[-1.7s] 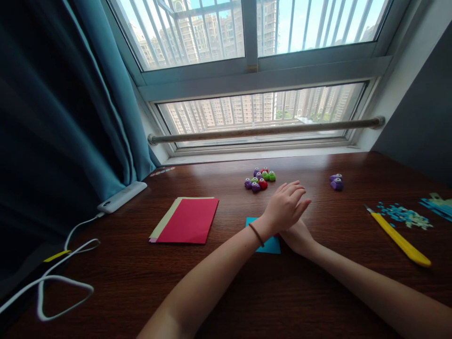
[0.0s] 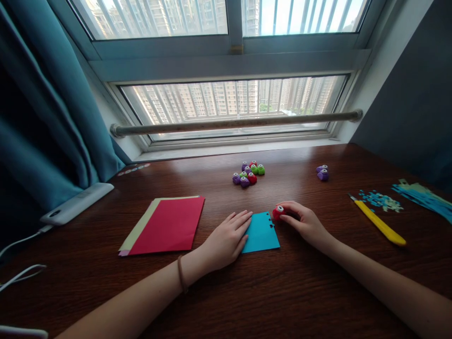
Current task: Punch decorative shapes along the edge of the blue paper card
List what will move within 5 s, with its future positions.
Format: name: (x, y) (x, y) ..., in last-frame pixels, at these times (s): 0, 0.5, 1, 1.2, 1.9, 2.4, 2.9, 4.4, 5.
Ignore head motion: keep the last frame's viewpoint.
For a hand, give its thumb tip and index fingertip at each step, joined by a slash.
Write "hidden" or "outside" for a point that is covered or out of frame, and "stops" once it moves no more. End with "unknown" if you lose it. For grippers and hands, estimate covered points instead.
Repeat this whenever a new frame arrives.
red craft punch: (278, 213) (316, 183) (322, 181) stops
right hand: (281, 216)/(277, 210) (313, 185)/(318, 180) unknown

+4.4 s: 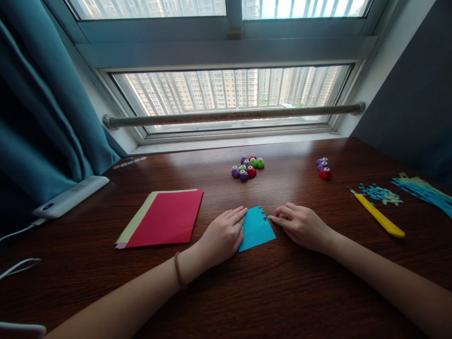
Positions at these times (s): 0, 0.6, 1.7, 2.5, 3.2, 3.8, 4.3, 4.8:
left hand: (243, 230)/(249, 216) (245, 230)/(251, 214) (245, 230)/(250, 216) (245, 230)/(251, 216) (246, 231)/(250, 216) (249, 233)/(250, 212) (251, 238)/(250, 210) (251, 239)/(250, 211)
right hand: (280, 223)/(270, 219) (282, 216)/(279, 218) (342, 172)/(342, 173) (408, 168)/(403, 164) (360, 169)/(357, 166) (327, 182)/(323, 180) (279, 189)/(274, 184) (252, 177)/(250, 168)

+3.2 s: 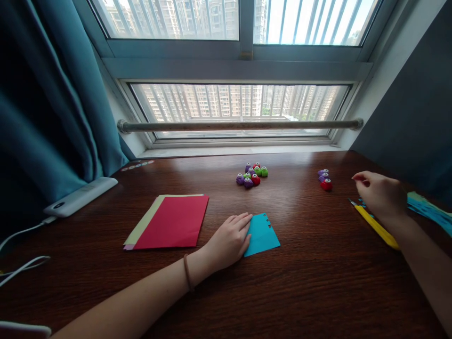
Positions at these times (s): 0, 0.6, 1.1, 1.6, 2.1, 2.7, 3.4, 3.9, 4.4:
blue paper card: (261, 234) (262, 231) (262, 228) (261, 228) (260, 229) (257, 228) stops
red craft punch: (256, 180) (256, 180) (256, 180) (258, 180) (282, 205) (279, 212) (276, 214) (276, 218) (276, 218)
left hand: (251, 237)/(255, 222) (254, 239)/(255, 218) (255, 244)/(255, 217) (255, 245)/(255, 218) (255, 243)/(254, 219) stops
right hand: (360, 181)/(357, 178) (329, 192)/(325, 191) (283, 197)/(278, 192) (257, 184)/(255, 176) (282, 212)/(283, 199) (278, 221)/(278, 206) (276, 222)/(274, 208) (276, 226)/(273, 215) (276, 226)/(272, 214)

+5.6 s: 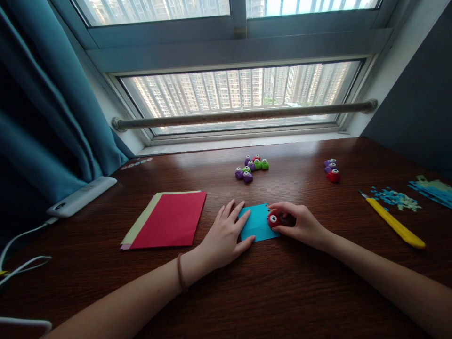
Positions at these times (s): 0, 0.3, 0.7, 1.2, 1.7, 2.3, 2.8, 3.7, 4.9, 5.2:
blue paper card: (257, 222) (257, 222) (257, 222) (253, 216) (249, 215) (249, 215) (249, 215) (258, 221) stops
red craft punch: (273, 219) (273, 220) (273, 221) hidden hidden hidden hidden (276, 223) (299, 188) (321, 175)
left hand: (253, 238)/(251, 212) (252, 237)/(252, 212) (254, 236)/(251, 204) (262, 239)/(278, 219) (275, 241)/(279, 220) (277, 236)/(274, 229) (278, 235)/(274, 230) (260, 238)/(270, 213) (256, 237)/(262, 220) (259, 240)/(263, 219)
right hand: (276, 228)/(269, 209) (276, 228)/(269, 208) (274, 230)/(268, 208) (270, 236)/(266, 215) (274, 227)/(267, 218) (276, 227)/(266, 215) (276, 227)/(267, 215) (275, 228)/(267, 211) (297, 192)/(297, 187) (317, 178)/(321, 173)

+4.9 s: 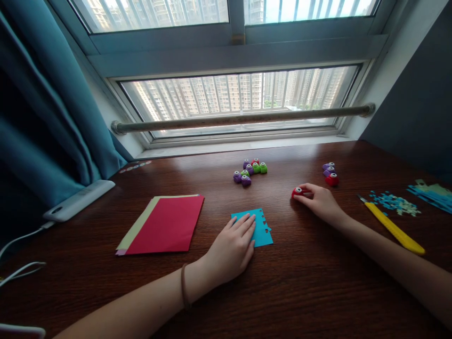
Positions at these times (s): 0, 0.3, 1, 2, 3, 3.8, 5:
blue paper card: (256, 227) (257, 227) (257, 229) (258, 233) (270, 235) (267, 231) (259, 224)
red craft punch: (297, 193) (319, 179) (323, 179) stops
left hand: (253, 243)/(259, 225) (256, 246)/(260, 224) (257, 243)/(264, 236) (259, 254)/(262, 237) (263, 265)/(267, 274) (264, 260)/(266, 272) (245, 237)/(239, 244)
right hand: (295, 196)/(295, 191) (316, 182)/(319, 177) (285, 206)/(285, 212) (271, 247)/(268, 248) (270, 266)/(270, 269) (268, 261)/(270, 264) unknown

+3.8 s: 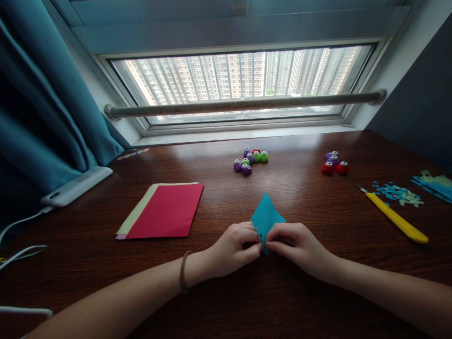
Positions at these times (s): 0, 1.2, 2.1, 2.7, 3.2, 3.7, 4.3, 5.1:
blue paper card: (267, 218) (259, 211) (270, 228) (254, 221) (252, 221) (253, 220) (258, 221) (257, 222)
purple craft punch: (246, 169) (246, 169) (246, 169) (246, 169) (246, 169) (266, 186) (286, 218) (282, 225)
left hand: (264, 246)/(265, 257) (245, 224)/(239, 230) (258, 255)/(257, 254) (265, 259)/(265, 241) (260, 246)/(263, 235) (260, 243)/(263, 230) (261, 239)/(265, 226) (261, 240)/(263, 226)

